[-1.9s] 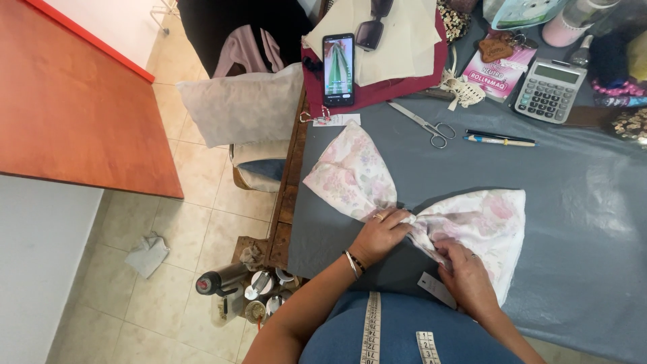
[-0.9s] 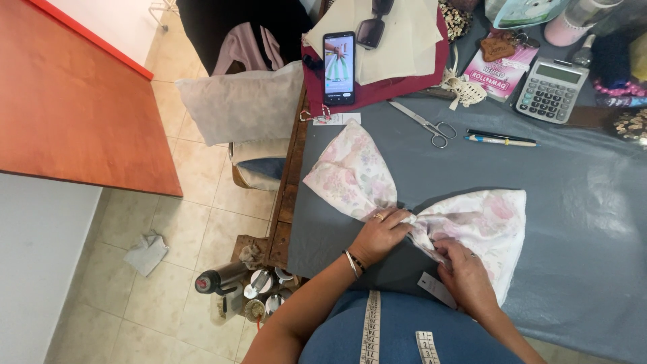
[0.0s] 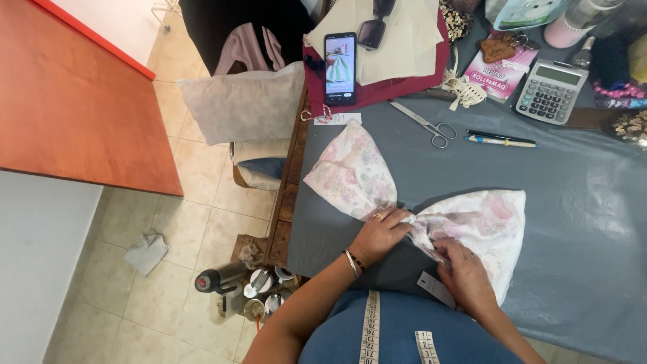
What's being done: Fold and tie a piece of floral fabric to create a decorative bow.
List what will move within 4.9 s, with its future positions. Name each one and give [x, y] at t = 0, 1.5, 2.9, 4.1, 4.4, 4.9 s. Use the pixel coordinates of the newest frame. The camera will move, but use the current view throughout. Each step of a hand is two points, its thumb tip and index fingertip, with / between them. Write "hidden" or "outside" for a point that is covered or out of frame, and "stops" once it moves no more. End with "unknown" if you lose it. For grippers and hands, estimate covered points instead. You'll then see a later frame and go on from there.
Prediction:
right hand: [443, 267]/[436, 246] [441, 267]/[435, 247] [441, 267]/[435, 247] [507, 317]/[505, 311] [505, 317]/[503, 311] [501, 303]/[504, 303]

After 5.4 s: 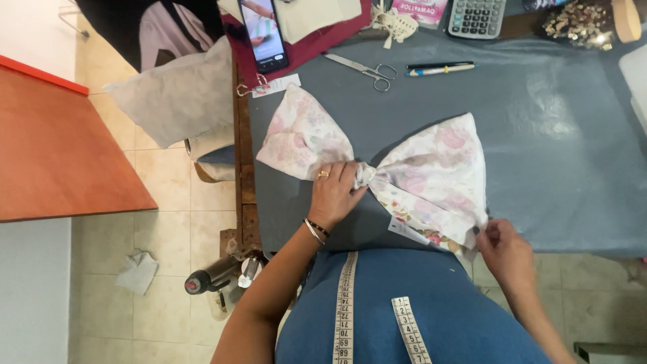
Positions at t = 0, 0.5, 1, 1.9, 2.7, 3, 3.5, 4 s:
floral fabric bow: [369, 174] [364, 172] [361, 168] [313, 179] [343, 178] [338, 194] [351, 189] [348, 195]
left hand: [365, 186]/[357, 166] [361, 186]/[348, 164] [346, 182]/[345, 163] [373, 218]/[350, 186] [281, 179]/[284, 179] [295, 178]/[297, 180] [358, 227]/[338, 192] [354, 231]/[339, 191]
right hand: [480, 233]/[490, 229] [379, 211]/[375, 171] [448, 204]/[424, 188] [343, 190]/[339, 191] [407, 107]/[401, 117] [373, 180]/[357, 179] [383, 171]/[373, 158] [379, 180]/[369, 174]

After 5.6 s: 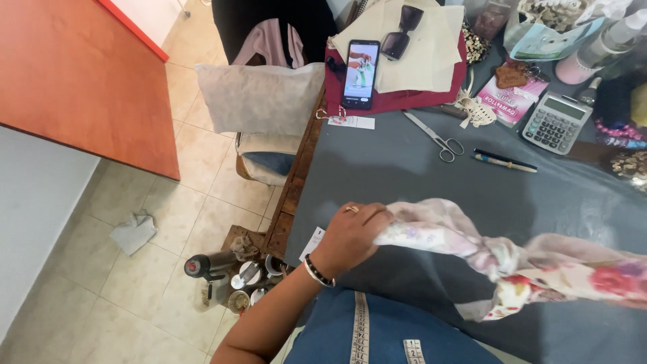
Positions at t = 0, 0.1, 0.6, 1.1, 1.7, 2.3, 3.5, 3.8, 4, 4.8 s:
floral fabric bow: [500, 261] [463, 245] [419, 244] [419, 244] [419, 244] [396, 245] [401, 244] [411, 251] [416, 248] [423, 246]
left hand: [383, 230]/[389, 221] [357, 229]/[367, 220] [327, 258]/[331, 245] [313, 260]/[319, 250] [310, 259]/[320, 247] [287, 228]/[298, 214] [473, 267]/[476, 228] [476, 263]/[506, 258] [480, 247]/[503, 224] [454, 243]/[472, 225]

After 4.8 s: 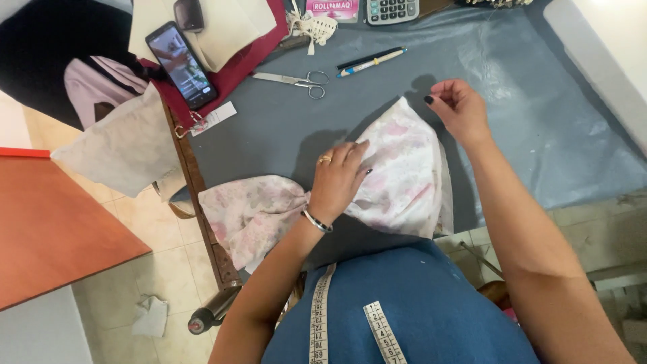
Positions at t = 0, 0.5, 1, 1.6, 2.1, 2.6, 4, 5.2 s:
floral fabric bow: [339, 197] [327, 199] [333, 197] [322, 197] stops
left hand: [365, 174]/[366, 149] [368, 239]/[382, 210] [327, 205]/[333, 187] [335, 220]/[329, 207] [340, 204]/[338, 199] [344, 202]/[343, 194] [350, 207]/[346, 197] [409, 234]/[400, 222]
right hand: [430, 102]/[435, 94] [435, 208]/[438, 204] [449, 213]/[458, 208] [373, 240]/[363, 226] [354, 210]/[344, 204] [349, 220]/[341, 219] [407, 250]/[397, 249] [433, 228]/[425, 228]

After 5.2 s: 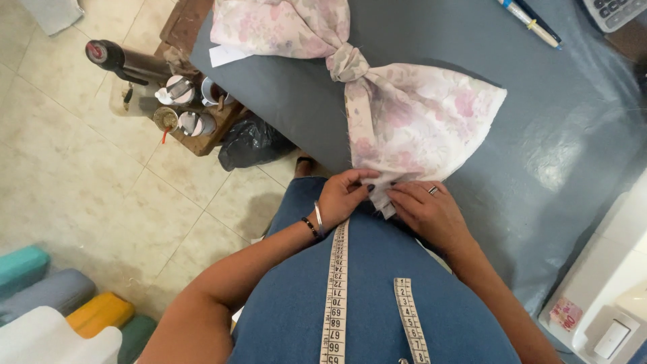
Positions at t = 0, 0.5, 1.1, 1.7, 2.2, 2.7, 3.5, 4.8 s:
left hand: [371, 185]/[376, 170] [374, 186]/[378, 173] [373, 189]/[375, 173] [377, 190]/[385, 165] [356, 79]/[372, 71] [346, 85]/[367, 68] [308, 46]/[305, 27] [335, 72]/[349, 40]
right hand: [395, 201]/[390, 194] [398, 203]/[395, 199] [397, 205]/[394, 199] [387, 203]/[384, 189] [400, 201]/[389, 197] [345, 100]/[376, 65] [375, 96]/[382, 93] [369, 77]/[379, 82]

